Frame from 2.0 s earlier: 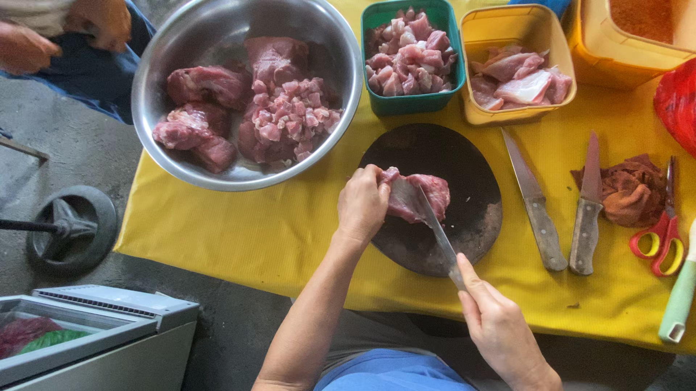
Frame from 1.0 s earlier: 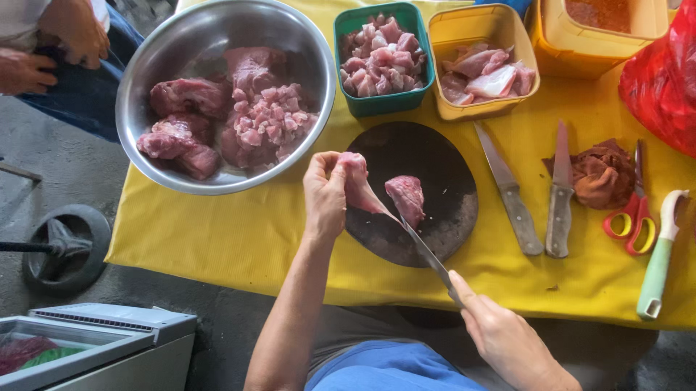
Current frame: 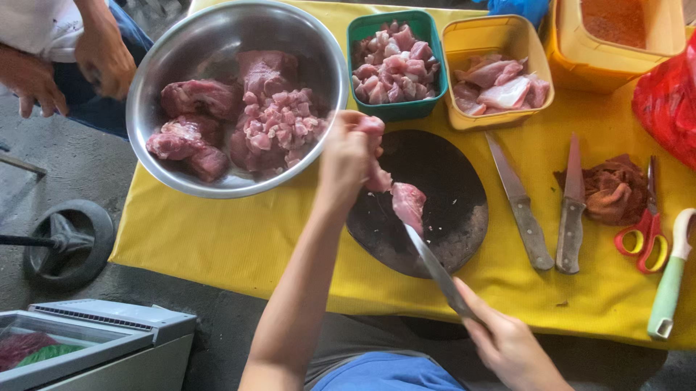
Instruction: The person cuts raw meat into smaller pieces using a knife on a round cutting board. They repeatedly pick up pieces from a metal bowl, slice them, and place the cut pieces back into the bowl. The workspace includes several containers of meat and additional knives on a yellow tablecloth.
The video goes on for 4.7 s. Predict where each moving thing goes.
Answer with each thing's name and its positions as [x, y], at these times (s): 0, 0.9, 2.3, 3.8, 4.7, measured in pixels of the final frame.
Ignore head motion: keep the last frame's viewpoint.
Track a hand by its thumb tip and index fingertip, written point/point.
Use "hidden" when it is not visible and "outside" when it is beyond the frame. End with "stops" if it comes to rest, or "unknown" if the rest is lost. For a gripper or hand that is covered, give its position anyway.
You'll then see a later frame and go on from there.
wooden-handled kitchen knife: [440, 276] [468, 245] [416, 182] [414, 203] [460, 222]
small chunk of raw meat: [409, 205] [436, 190] [417, 169] [419, 188] [437, 166]
bunch of raw meat strips and cubes: [373, 157] [374, 162] [374, 162] [374, 162] [443, 166]
left hand: [361, 128]/[366, 118] [418, 181]/[410, 160] [412, 202]/[404, 191] [402, 224]/[407, 231] [429, 175]/[425, 156]
right hand: [467, 325]/[459, 283] [479, 296]/[486, 254] [425, 223]/[428, 187] [428, 241]/[426, 203] [471, 253]/[475, 229]

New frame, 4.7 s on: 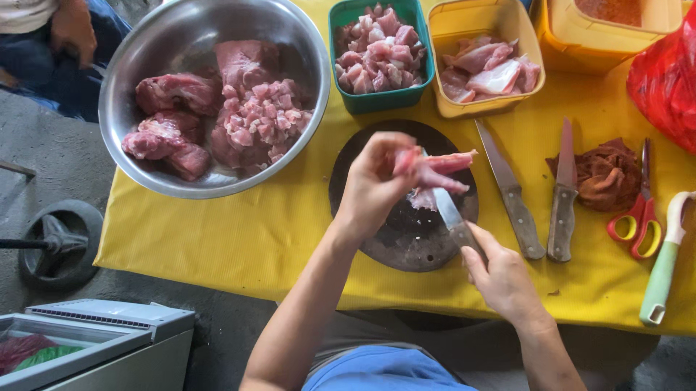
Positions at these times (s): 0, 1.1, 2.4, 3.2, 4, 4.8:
wooden-handled kitchen knife: [452, 220] [448, 209] [429, 225] [425, 235] [388, 183] [407, 223]
bunch of raw meat strips and cubes: [430, 167] [393, 181] [392, 192] [391, 191] [389, 184] [390, 196]
left hand: [416, 176]/[412, 156] [405, 207]/[388, 184] [387, 213]/[383, 186] [394, 193]/[389, 190] [385, 201]/[383, 194] [383, 208]/[375, 191]
right hand: [463, 253]/[468, 227] [461, 260]/[465, 217] [448, 281]/[447, 237] [446, 291]/[438, 244] [410, 230]/[404, 192] [430, 281]/[424, 232]

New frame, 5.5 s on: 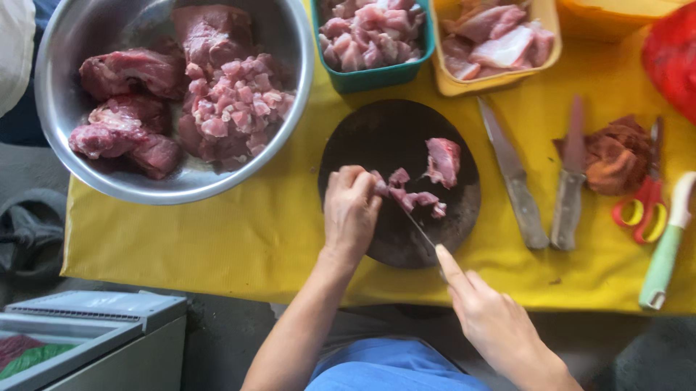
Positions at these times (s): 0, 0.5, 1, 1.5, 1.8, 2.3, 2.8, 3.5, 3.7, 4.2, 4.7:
wooden-handled kitchen knife: [423, 236] [417, 224] [381, 174] [423, 235] [424, 226] [421, 227] [394, 209] [385, 180] [392, 192] [432, 245] [377, 188]
bunch of raw meat strips and cubes: [389, 188] [389, 188] [390, 177] [391, 190] [374, 197] [381, 191] [389, 193] [406, 187] [404, 189] stops
left hand: [377, 194]/[375, 185] [379, 203]/[369, 187] [377, 197]/[374, 191] [370, 191]/[364, 188] [375, 219]/[357, 191] [372, 204]/[361, 185] [377, 210]/[367, 192] [383, 200]/[379, 187] [377, 195]/[374, 185] [359, 211]/[342, 169] [367, 197]/[362, 186]
right hand: [449, 294]/[438, 243] [444, 287]/[441, 237] [411, 229]/[400, 186] [457, 303]/[443, 250] [454, 291]/[449, 239] [442, 290]/[437, 242] [429, 269]/[416, 222] [415, 239]/[406, 196] [423, 253]/[413, 209] [459, 307]/[450, 251] [405, 247]/[396, 204]

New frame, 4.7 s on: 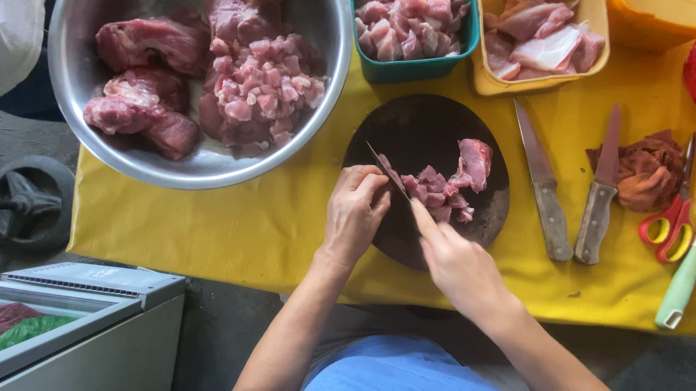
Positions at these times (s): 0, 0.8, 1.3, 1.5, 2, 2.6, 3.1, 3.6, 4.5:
wooden-handled kitchen knife: [397, 185] [421, 226] [403, 212] [394, 200] [476, 233] [535, 246] [517, 239] [534, 238] [459, 219]
small chunk of raw meat: [474, 164] [474, 164] [474, 164] [474, 164] [474, 164] [474, 164] [474, 164] [474, 164] [428, 179]
bunch of raw meat strips and cubes: [422, 190] [421, 195] [425, 194] [426, 189] [428, 182] [373, 146] [304, 100] [269, 95] hidden
left hand: [387, 193]/[383, 182] [374, 194]/[376, 183] [378, 190]/[377, 183] [375, 188]/[374, 181] [423, 189]/[397, 156] [425, 209]/[429, 207] [332, 108]/[332, 98] [448, 118]/[434, 119] [425, 170]/[419, 152]
right hand: [423, 246]/[417, 202] [448, 287]/[441, 233] [432, 262]/[422, 215] [416, 250]/[411, 205] [500, 307]/[504, 258] [531, 299]/[548, 250] [520, 298]/[533, 246] [531, 290]/[549, 243] [471, 271]/[476, 224]

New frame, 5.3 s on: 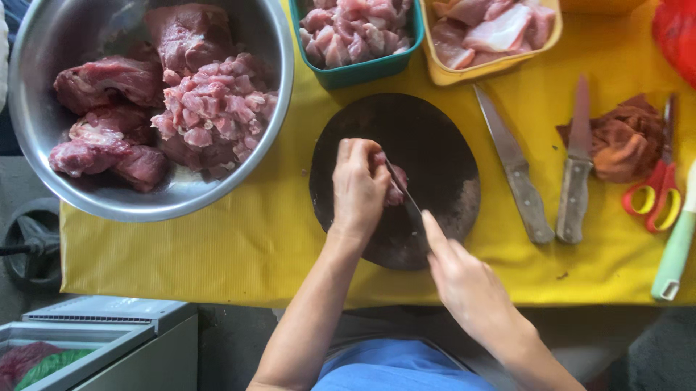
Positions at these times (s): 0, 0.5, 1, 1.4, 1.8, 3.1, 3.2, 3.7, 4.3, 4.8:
wooden-handled kitchen knife: [411, 204] [449, 223] [413, 227] [392, 194] [431, 257] [416, 236] [393, 237] [387, 228] [374, 239] [389, 251]
small chunk of raw meat: [391, 182] [396, 153] [378, 189] [376, 182] [372, 192] [358, 200] [359, 198] [358, 194] [346, 199] [353, 204]
left hand: [378, 162]/[375, 151] [379, 165]/[388, 143] [382, 203]/[376, 196] [375, 192]/[373, 191] [372, 207]/[366, 182] [355, 221]/[341, 192] [355, 213]/[346, 199] [349, 201]/[348, 199] [342, 211]/[339, 206] [317, 176]/[315, 166]
right hand: [432, 263]/[428, 212] [468, 282]/[467, 233] [442, 291]/[433, 238] [417, 248]/[408, 202] [461, 319]/[450, 261] [444, 302]/[437, 252] [424, 292]/[415, 243] [417, 284]/[404, 235] [406, 290]/[392, 242] [422, 300]/[405, 248]

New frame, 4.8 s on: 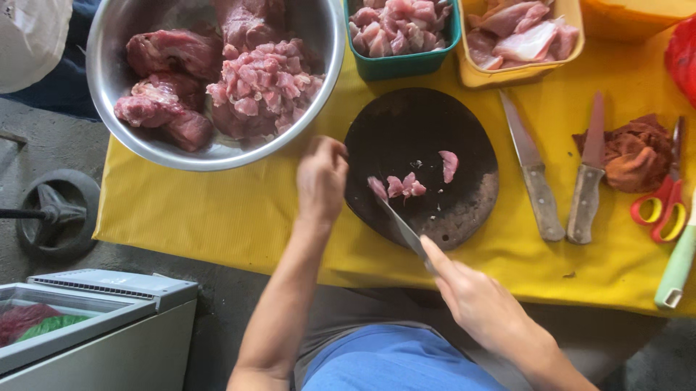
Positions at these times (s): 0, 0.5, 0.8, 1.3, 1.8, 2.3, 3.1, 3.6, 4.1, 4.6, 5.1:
wooden-handled kitchen knife: [409, 235] [534, 240] [507, 242] [459, 216] [456, 213] [544, 235] [441, 189] [447, 179] [435, 184] [501, 197] [425, 144]
thin sliver of raw meat: [448, 165] [448, 165] [449, 172] [436, 183] [450, 178] hidden hidden hidden hidden hidden hidden
large slab of raw meat: [236, 123] [236, 123] [236, 123] [236, 123] [236, 123] [236, 123] [236, 123] [235, 124] [249, 79] [406, 96] [417, 146]
left hand: [345, 159]/[345, 149] [433, 177]/[438, 168] [434, 170]/[444, 167] [422, 189]/[423, 178] [430, 170]/[431, 165] [464, 211]/[467, 206] [260, 77]/[245, 76] [255, 69]/[257, 64] [265, 85]/[254, 65] [406, 107]/[407, 75] [405, 159]/[398, 148]
right hand: [438, 282]/[425, 232] [538, 305]/[550, 254] [509, 300]/[520, 250] [473, 277]/[481, 231] [464, 263]/[469, 216] [537, 294]/[557, 249] [446, 237]/[455, 193] [454, 231]/[461, 185] [447, 239]/[454, 190] [497, 255]/[518, 206] [434, 197]/[440, 155]

